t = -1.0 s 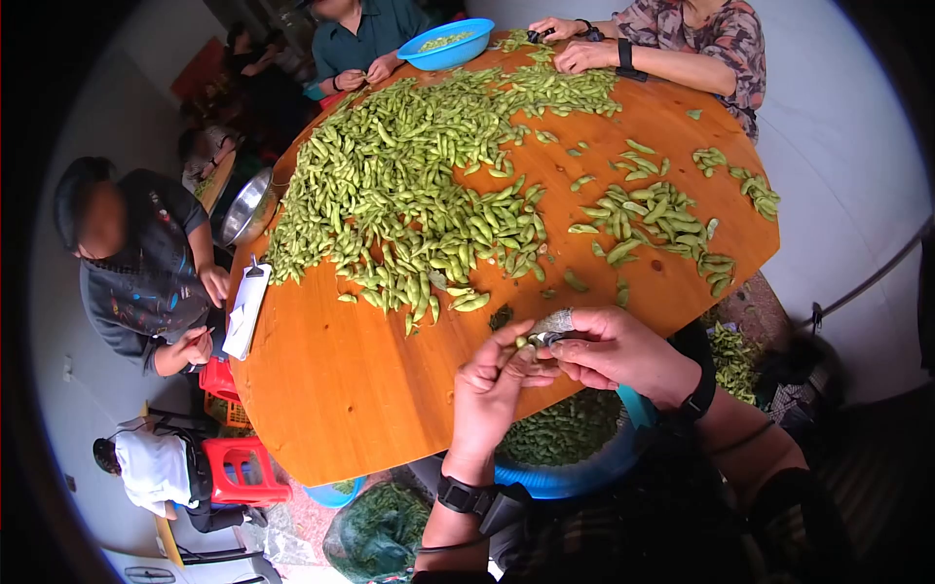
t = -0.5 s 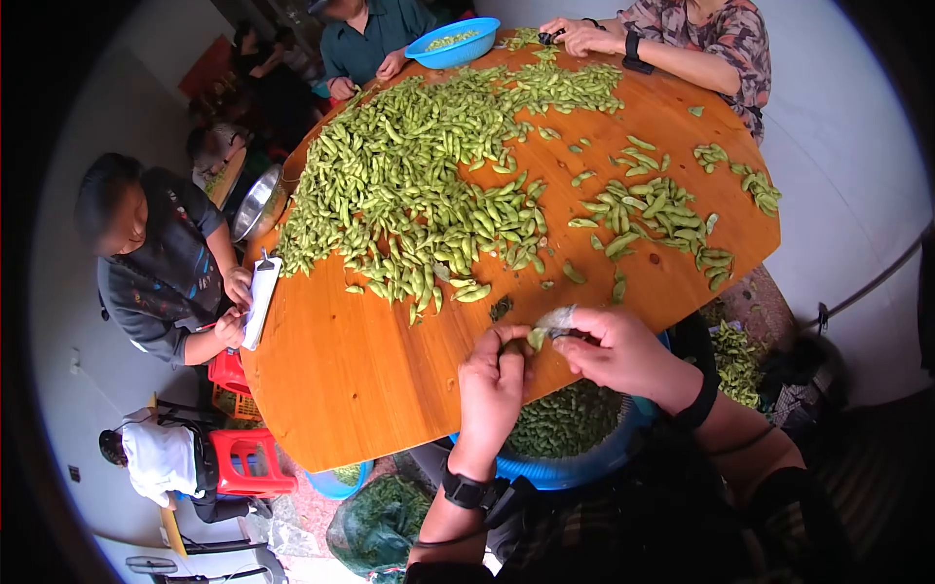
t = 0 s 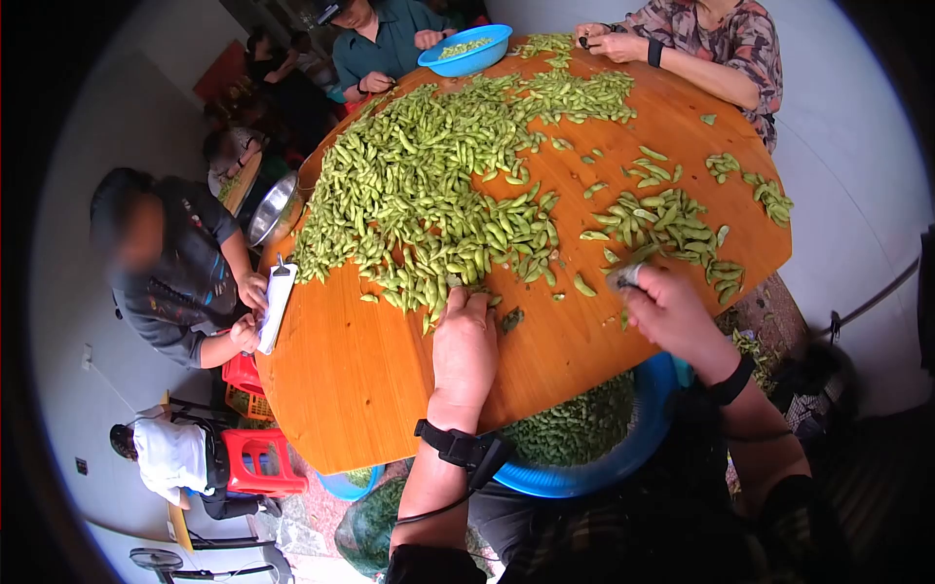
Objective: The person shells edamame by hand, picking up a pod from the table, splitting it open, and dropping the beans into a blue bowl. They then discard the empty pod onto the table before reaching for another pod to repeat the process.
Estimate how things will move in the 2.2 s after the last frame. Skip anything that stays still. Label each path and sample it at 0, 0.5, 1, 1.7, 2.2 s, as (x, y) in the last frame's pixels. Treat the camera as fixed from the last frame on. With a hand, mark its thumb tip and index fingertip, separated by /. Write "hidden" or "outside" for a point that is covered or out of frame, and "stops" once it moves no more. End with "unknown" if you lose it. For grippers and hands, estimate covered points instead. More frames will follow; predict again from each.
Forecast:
green edamame pod: (476, 293) (530, 341) (526, 350) (522, 352) (527, 346)
left hand: (486, 314)/(486, 304) (535, 355)/(530, 330) (532, 364)/(531, 341) (512, 350)/(527, 330) (506, 351)/(525, 331)
right hand: (625, 291)/(613, 286) (553, 356)/(550, 367) (550, 362)/(542, 367) (545, 366)/(536, 358) (548, 353)/(533, 344)

